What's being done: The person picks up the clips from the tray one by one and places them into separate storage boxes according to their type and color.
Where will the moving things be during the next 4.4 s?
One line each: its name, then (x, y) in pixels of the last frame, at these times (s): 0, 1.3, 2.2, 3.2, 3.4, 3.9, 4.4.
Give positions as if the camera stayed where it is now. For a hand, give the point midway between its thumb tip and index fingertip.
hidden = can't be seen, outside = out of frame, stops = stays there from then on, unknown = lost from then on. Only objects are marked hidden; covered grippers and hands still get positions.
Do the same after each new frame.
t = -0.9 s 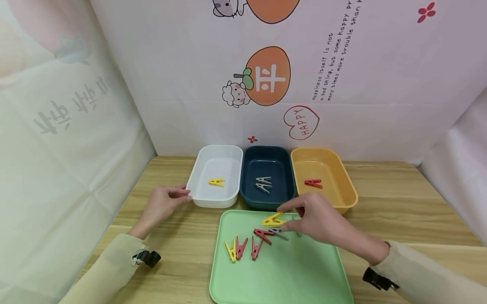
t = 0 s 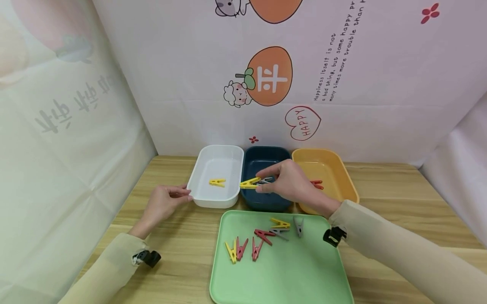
yellow clothespin: (250, 183) (223, 167) (217, 167) (221, 170) stops
right hand: (261, 184) (230, 166) (222, 166) (229, 186) (242, 200) (276, 227) (298, 237)

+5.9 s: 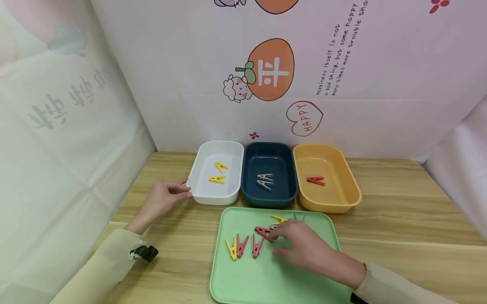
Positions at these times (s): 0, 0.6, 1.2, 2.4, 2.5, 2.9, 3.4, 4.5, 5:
red clothespin: (256, 247) (257, 249) (256, 251) (273, 259) (273, 259) (276, 260) (286, 261) (297, 260) (297, 260)
right hand: (274, 249) (266, 256) (265, 255) (284, 265) (285, 265) (289, 266) (298, 267) (309, 263) (309, 262)

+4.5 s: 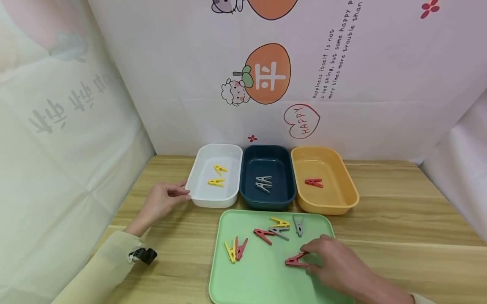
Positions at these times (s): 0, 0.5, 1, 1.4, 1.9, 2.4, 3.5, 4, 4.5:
red clothespin: (295, 261) (296, 261) (292, 257) (289, 252) (284, 240) (280, 220) (294, 174) (307, 168) (310, 166)
right hand: (308, 264) (307, 264) (302, 262) (299, 257) (293, 245) (291, 223) (307, 175) (318, 168) (321, 166)

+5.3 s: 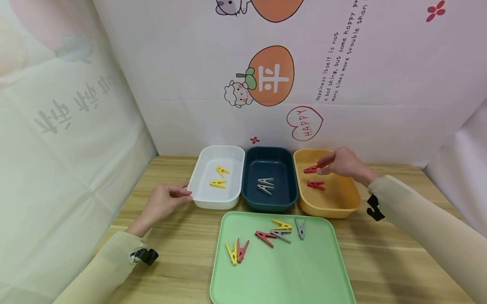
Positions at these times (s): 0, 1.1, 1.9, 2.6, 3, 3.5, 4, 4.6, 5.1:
gray clothespin: (281, 235) (281, 235) (281, 235) (281, 235) (281, 235) (281, 235) (281, 234) (284, 245) (289, 249)
right hand: (322, 169) (325, 172) (328, 221) (317, 243) (305, 244) (293, 242) (290, 245) (297, 252) (298, 250)

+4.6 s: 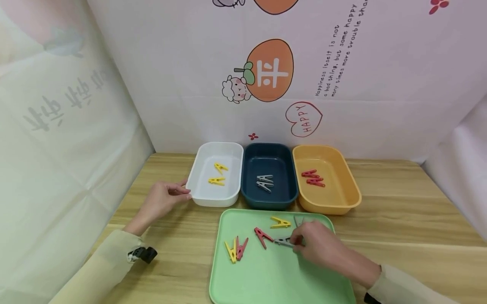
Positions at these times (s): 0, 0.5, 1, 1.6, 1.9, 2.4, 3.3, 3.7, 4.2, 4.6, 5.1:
gray clothespin: (284, 242) (289, 246) (293, 250) (290, 251) (295, 252) (297, 252) (306, 254) (307, 254) (305, 251) (299, 241) (293, 223)
right hand: (297, 250) (298, 247) (303, 255) (302, 255) (307, 256) (309, 257) (316, 256) (317, 255) (314, 253) (309, 242) (301, 224)

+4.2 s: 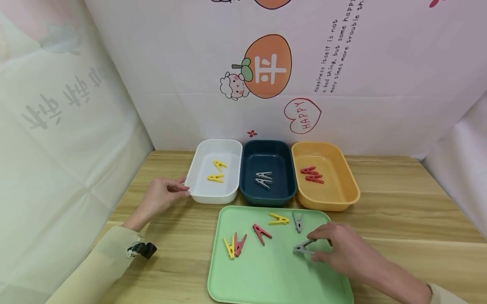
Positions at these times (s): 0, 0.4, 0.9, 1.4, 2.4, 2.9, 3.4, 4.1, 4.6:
gray clothespin: (303, 248) (297, 238) (290, 220) (281, 192) (270, 163) (266, 159) (263, 160) (261, 163) (261, 164)
right hand: (312, 250) (307, 239) (299, 221) (294, 193) (281, 163) (277, 159) (272, 159) stops

